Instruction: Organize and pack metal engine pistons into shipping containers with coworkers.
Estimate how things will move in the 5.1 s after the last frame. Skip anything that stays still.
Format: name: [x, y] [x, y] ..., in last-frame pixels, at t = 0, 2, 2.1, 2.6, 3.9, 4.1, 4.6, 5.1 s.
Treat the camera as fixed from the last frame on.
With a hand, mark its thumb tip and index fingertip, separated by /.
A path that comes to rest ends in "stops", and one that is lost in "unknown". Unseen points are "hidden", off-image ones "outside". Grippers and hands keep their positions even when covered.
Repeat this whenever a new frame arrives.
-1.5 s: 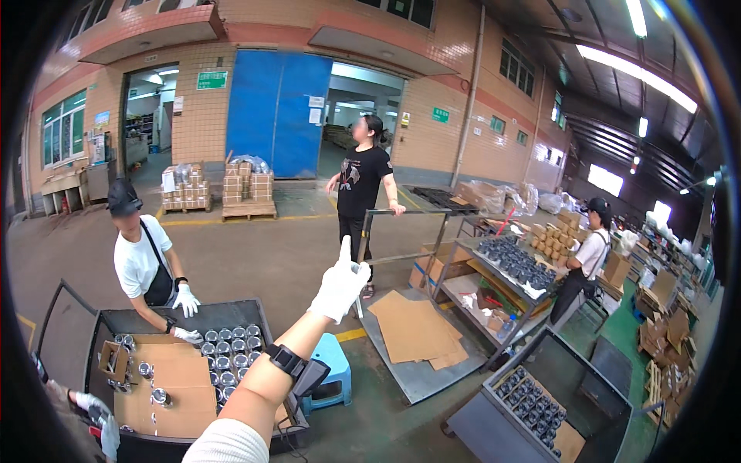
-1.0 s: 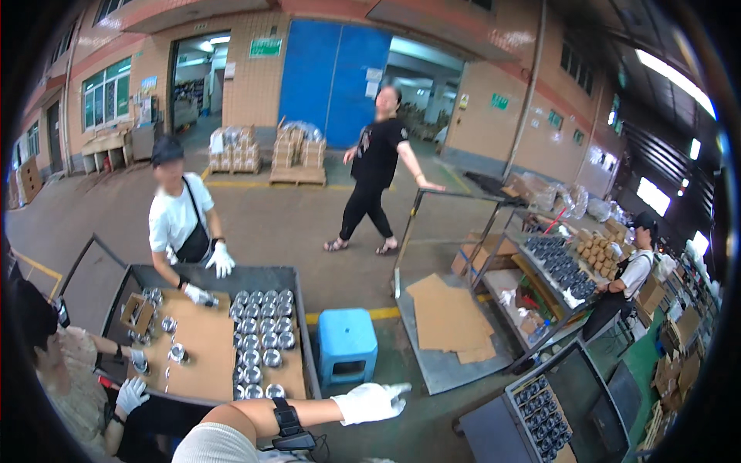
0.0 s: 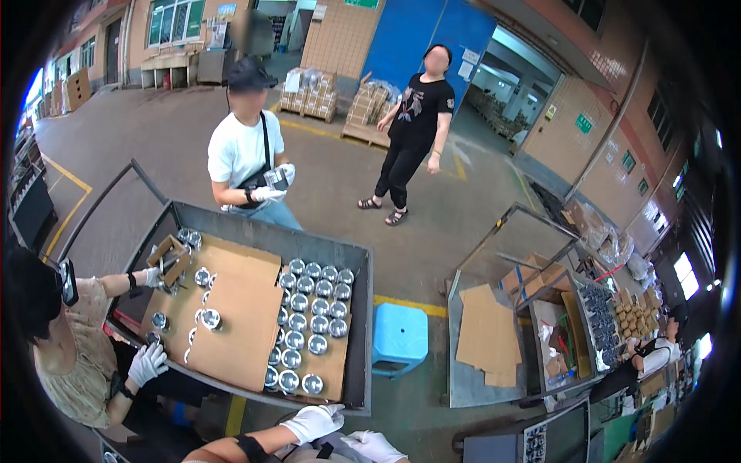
left hand: [342, 420]/[339, 409] [298, 413]/[296, 404] [295, 422]/[293, 413] outside [336, 383]/[317, 365] [355, 399]/[349, 388] [318, 408]/[312, 403] [263, 445]/[258, 439]
right hand: [347, 442]/[347, 441] [319, 424]/[322, 420] [326, 419]/[331, 416] [383, 428]/[388, 427] [294, 360]/[282, 344] [317, 354]/[305, 354] [344, 385]/[342, 394] [403, 441]/[410, 446]

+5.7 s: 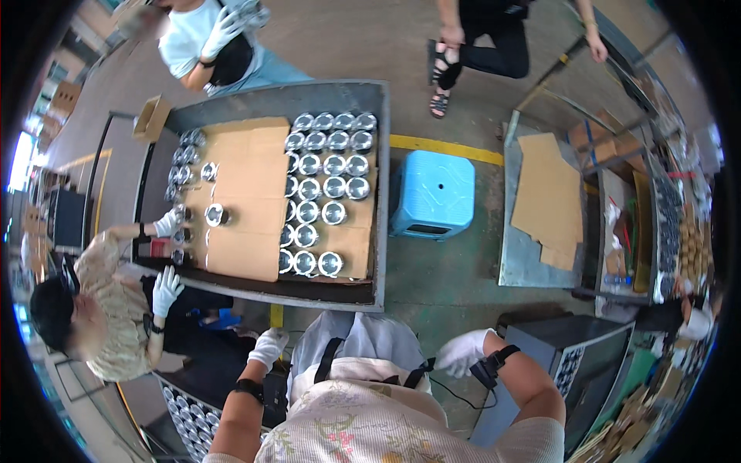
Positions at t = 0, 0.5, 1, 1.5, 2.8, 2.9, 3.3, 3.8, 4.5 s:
silver metal piston with dark skirt: [330, 264] [330, 264] [330, 264] [330, 264] [332, 265] [335, 261] [331, 264] [348, 252] [310, 208]
left hand: [285, 337]/[280, 333] [286, 303]/[284, 298] [281, 285]/[273, 273] [279, 289]/[263, 283] [365, 283]/[352, 307] [363, 282]/[350, 306] [356, 293]/[344, 315] [376, 268]/[368, 290] [399, 274]/[386, 272]
right hand: [436, 369]/[437, 365] [278, 296]/[274, 286] [316, 290]/[331, 289] [397, 261]/[406, 260] [344, 263]/[337, 265] [347, 260]/[340, 263] [341, 266]/[339, 265] [343, 253]/[339, 252] [299, 189]/[298, 187]

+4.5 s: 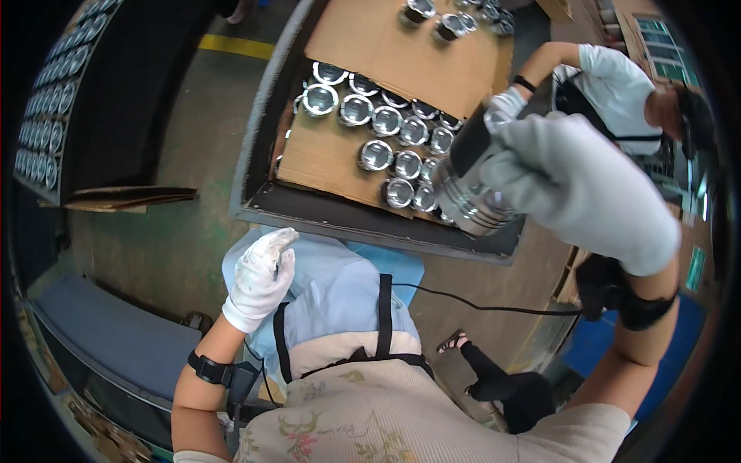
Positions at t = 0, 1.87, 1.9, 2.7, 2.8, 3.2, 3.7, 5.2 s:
silver metal piston with dark skirt: [480, 176] hidden hidden [437, 303] [431, 305] [357, 278] [331, 280] [342, 337]
left hand: [288, 255]/[292, 236] [395, 384]/[392, 379] [393, 380]/[390, 375] [297, 336]/[294, 332] [289, 325]/[285, 317] [314, 304]/[314, 288] [303, 316]/[287, 291] [359, 338]/[293, 314]
right hand: [523, 173]/[530, 174] [478, 316]/[487, 308] [476, 313]/[486, 305] [448, 304]/[459, 296] [443, 307]/[443, 299] [373, 243]/[344, 255] [356, 261]/[345, 266] [340, 329]/[328, 327]

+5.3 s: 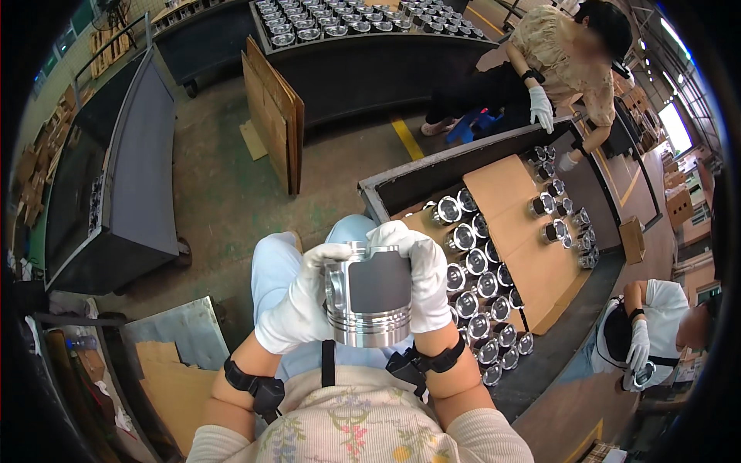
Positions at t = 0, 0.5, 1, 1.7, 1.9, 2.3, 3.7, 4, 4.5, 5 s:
silver metal piston with dark skirt: [369, 295] [359, 267] [362, 267] [384, 295] [375, 285] [400, 260] [521, 266] [527, 260] stops
silver metal piston with dark skirt: [453, 278] [453, 278] [453, 278] [453, 278] [453, 278] [453, 278] [453, 278] [453, 278] [437, 283] [492, 246]
left hand: [358, 338]/[348, 256] [351, 298]/[351, 226] [360, 290]/[350, 243] [379, 318]/[382, 231] [378, 315]/[364, 221] [383, 302]/[393, 209] [411, 235]/[414, 225] [411, 228]/[415, 220] [413, 236]/[414, 232] [426, 223]/[427, 213]
right hand: [419, 244]/[382, 261] [401, 245]/[364, 218] [403, 233]/[363, 233] [434, 221]/[360, 233] [431, 216]/[361, 230] [426, 269]/[437, 240] [521, 256]/[522, 263] [472, 262]/[474, 267] [431, 282]/[435, 283] [516, 228]/[498, 231]

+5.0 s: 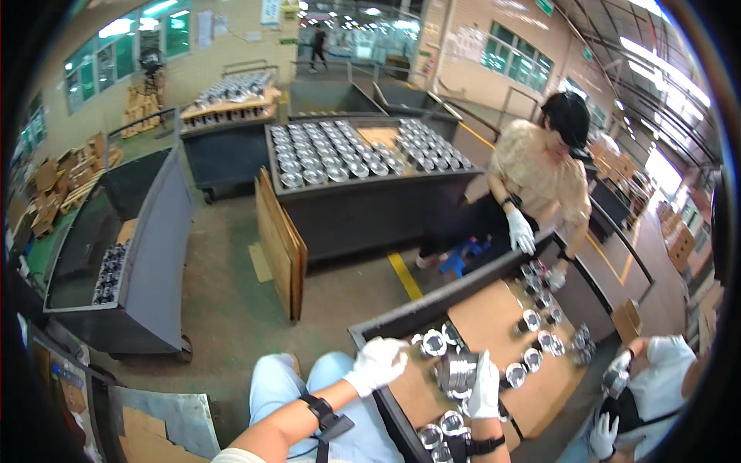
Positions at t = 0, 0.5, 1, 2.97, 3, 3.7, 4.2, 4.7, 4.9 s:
silver metal piston with dark skirt: [459, 373] [410, 387] [365, 418] [376, 419] [377, 419] [409, 403] [484, 369] [499, 347] [501, 347]
left hand: [403, 357]/[405, 348] [351, 380]/[360, 372] [362, 440]/[353, 379] [375, 428]/[378, 386] [376, 428]/[380, 390] [383, 441]/[404, 359] [417, 371]/[413, 347] [411, 374]/[407, 364] [414, 373]/[410, 365]
right hand: [485, 353]/[468, 358] [440, 357]/[414, 354] [417, 377]/[379, 382] [415, 367]/[361, 364] [416, 366]/[361, 362] [409, 443]/[422, 412] [463, 385]/[474, 379] [491, 353]/[493, 351] [491, 353]/[495, 351]

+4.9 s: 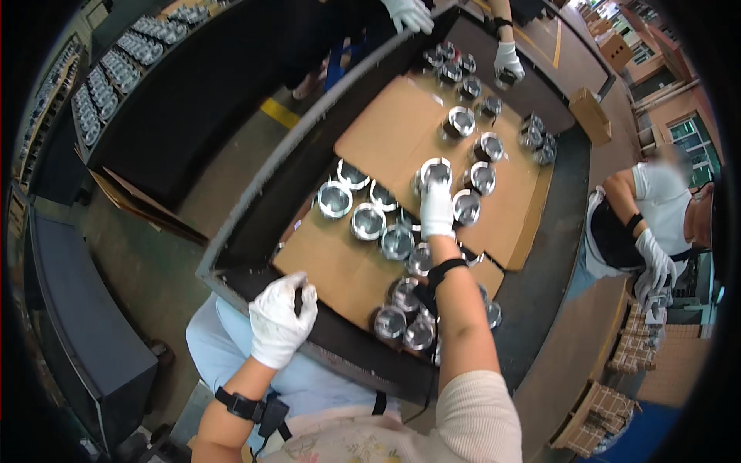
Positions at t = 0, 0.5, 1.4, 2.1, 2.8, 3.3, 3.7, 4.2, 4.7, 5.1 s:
silver metal piston with dark skirt: [389, 323] [385, 322] [379, 340] outside outside [291, 453] [264, 458] outside outside [320, 381]
left hand: [311, 290]/[300, 280] [304, 287]/[301, 283] [285, 294]/[291, 279] [329, 442]/[283, 376] [304, 435]/[253, 429] [300, 417]/[257, 389] [293, 416]/[264, 450] [319, 443]/[226, 449] [326, 448]/[233, 416] [332, 402]/[307, 297]
right hand: [423, 186]/[428, 181] [383, 334]/[382, 333] [428, 273]/[404, 271] [329, 407]/[320, 399] [306, 391]/[266, 340] [339, 361]/[258, 348] [329, 357]/[267, 364] [344, 377]/[266, 347] [386, 391]/[327, 325] [349, 381]/[357, 367]

